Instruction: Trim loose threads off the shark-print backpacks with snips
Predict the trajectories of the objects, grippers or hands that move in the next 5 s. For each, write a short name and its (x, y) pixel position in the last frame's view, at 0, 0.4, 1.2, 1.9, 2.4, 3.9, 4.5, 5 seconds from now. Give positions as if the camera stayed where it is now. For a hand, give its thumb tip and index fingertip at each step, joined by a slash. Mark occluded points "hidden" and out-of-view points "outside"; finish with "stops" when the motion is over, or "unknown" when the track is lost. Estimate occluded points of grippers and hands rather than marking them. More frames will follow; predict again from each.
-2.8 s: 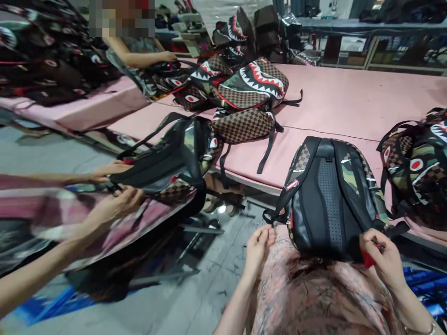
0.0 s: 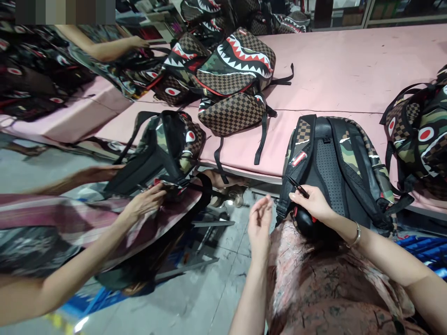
red-handled thread snips: (302, 192) (294, 191) (291, 193) (293, 194) (299, 196) (295, 193) (310, 186) (321, 189)
left hand: (266, 212)/(266, 202) (286, 209)/(276, 199) (281, 205)/(282, 197) (283, 204)/(283, 198) (285, 204)/(284, 197) (285, 205)/(285, 198) (287, 228)/(287, 220) (239, 250)/(228, 226)
right hand: (291, 195)/(298, 202) (284, 191)/(292, 199) (293, 195)/(289, 191) (293, 196)/(291, 194) (291, 197)/(293, 195) (293, 193)/(292, 194) (295, 177)/(307, 181) (308, 179)/(315, 184)

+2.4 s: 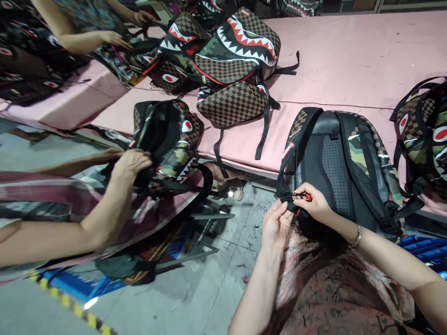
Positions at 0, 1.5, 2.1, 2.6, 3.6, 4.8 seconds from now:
checkered shark-print backpack: (339, 174) (340, 175) (344, 177) (351, 182) (353, 180) (369, 192)
red-handled thread snips: (303, 196) (299, 194) (316, 187) (327, 190) (325, 235) (334, 244)
left hand: (287, 204)/(287, 197) (288, 205)/(288, 198) (290, 229)/(289, 221) (238, 259)/(226, 230) (314, 250)/(302, 215) (327, 259)/(324, 260)
right hand: (295, 198)/(297, 196) (297, 193)/(296, 194) (301, 177)/(313, 181) (313, 179)/(320, 184) (324, 236)/(314, 230) (340, 245)/(329, 237)

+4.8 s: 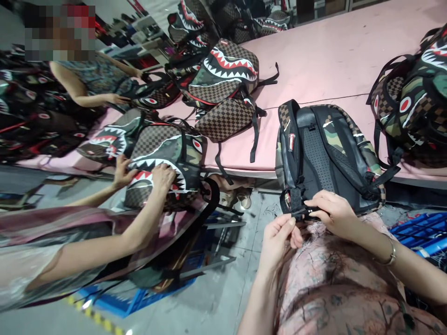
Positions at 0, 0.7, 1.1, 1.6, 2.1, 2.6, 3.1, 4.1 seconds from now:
checkered shark-print backpack: (327, 160) (323, 157) (320, 157) stops
red-handled thread snips: (309, 210) (322, 193) (300, 184) (293, 185) (296, 185) (304, 187) (308, 186) (309, 186)
left hand: (297, 218)/(300, 222) (294, 187)/(290, 182) (283, 174)/(282, 183) (281, 187)/(282, 180) (274, 175)/(278, 188) (290, 187)/(286, 186) (291, 186)/(288, 186) (293, 188)/(290, 188)
right hand: (314, 209)/(305, 206) (311, 185)/(310, 182) (291, 189)/(291, 185) (286, 186)/(285, 186) (288, 189)/(290, 188) (294, 183)/(295, 184) (304, 188)/(302, 187) (302, 187)/(300, 190)

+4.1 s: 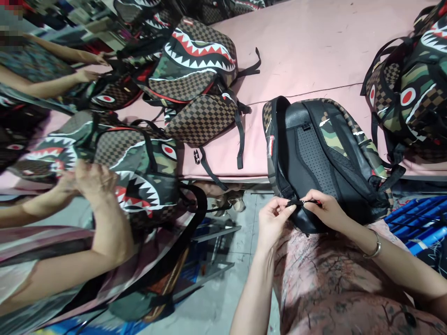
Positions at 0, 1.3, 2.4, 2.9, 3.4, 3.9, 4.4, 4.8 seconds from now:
checkered shark-print backpack: (322, 164) (322, 163) (323, 163) (324, 164) (324, 162) (326, 163) (329, 168) (331, 171)
red-handled thread snips: (312, 202) (313, 190) (317, 192) (312, 197) (313, 195) (316, 193) (302, 201) (294, 210)
left hand: (295, 207)/(290, 206) (299, 198)/(292, 202) (301, 197)/(299, 196) (294, 197)/(300, 194) (296, 198)/(303, 194) (295, 196)/(300, 194) (288, 200)/(284, 199) (272, 201)/(271, 201)
right hand: (304, 204)/(302, 206) (304, 195)/(302, 191) (317, 195)/(313, 187) (319, 201)/(315, 193) (318, 199)/(315, 193) (321, 194)/(317, 192) (286, 204)/(291, 203) (273, 204)/(286, 203)

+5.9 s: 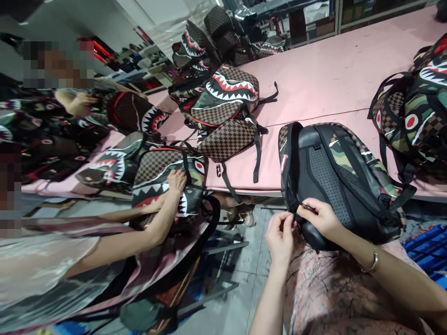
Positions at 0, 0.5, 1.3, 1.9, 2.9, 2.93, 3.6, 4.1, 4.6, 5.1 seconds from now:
checkered shark-print backpack: (337, 184) (335, 183) (335, 191) (328, 196) (326, 195) (326, 195) (326, 196) (328, 197) (330, 194) (329, 192)
red-handled thread snips: (308, 209) (301, 216) (314, 185) (303, 195) (309, 192) (310, 192) (309, 192) (314, 174) (323, 178) (323, 187)
left hand: (289, 217)/(291, 218) (285, 214)/(285, 218) (304, 213)/(301, 212) (304, 208)/(298, 196) (300, 205)/(295, 193) (300, 205)/(295, 193) (301, 205)/(296, 193) (297, 190)/(299, 186) (303, 195)/(300, 186) (300, 194)/(298, 185)
right hand: (301, 211)/(301, 213) (304, 217)/(307, 216) (302, 181)/(306, 185) (303, 196)/(300, 190) (314, 199)/(310, 191) (314, 199)/(311, 191) (311, 198)/(309, 192) (306, 175)/(306, 172) (305, 166)/(317, 172) (314, 190)/(317, 188)

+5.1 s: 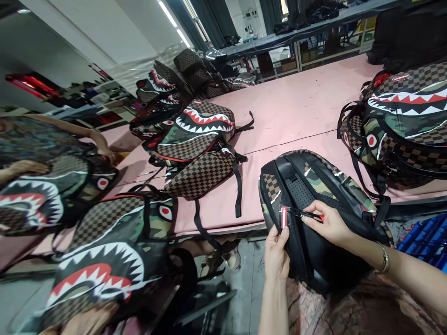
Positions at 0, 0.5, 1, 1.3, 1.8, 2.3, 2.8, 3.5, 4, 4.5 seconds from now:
checkered shark-print backpack: (318, 220) (316, 220) (306, 225) (298, 228) (285, 236) stops
red-handled thread snips: (312, 216) (309, 211) (303, 204) (288, 197) (274, 201) (270, 202) (266, 208) (260, 203) (266, 203) (259, 213)
left hand: (290, 228)/(286, 217) (288, 231)/(286, 219) (278, 238)/(278, 226) (268, 246)/(269, 230) (253, 252)/(259, 237) (252, 252)/(258, 237) (255, 252)/(261, 237) (245, 246)/(254, 232) (245, 236)/(254, 233) (246, 236)/(254, 234)
right hand: (304, 220)/(306, 217) (300, 215)/(302, 213) (289, 205)/(292, 202) (284, 207)/(285, 202) (272, 212)/(274, 206) (269, 211)/(270, 206) (265, 220)/(265, 214) (260, 211)/(258, 205) (266, 207)/(262, 205) (259, 219)/(256, 216)

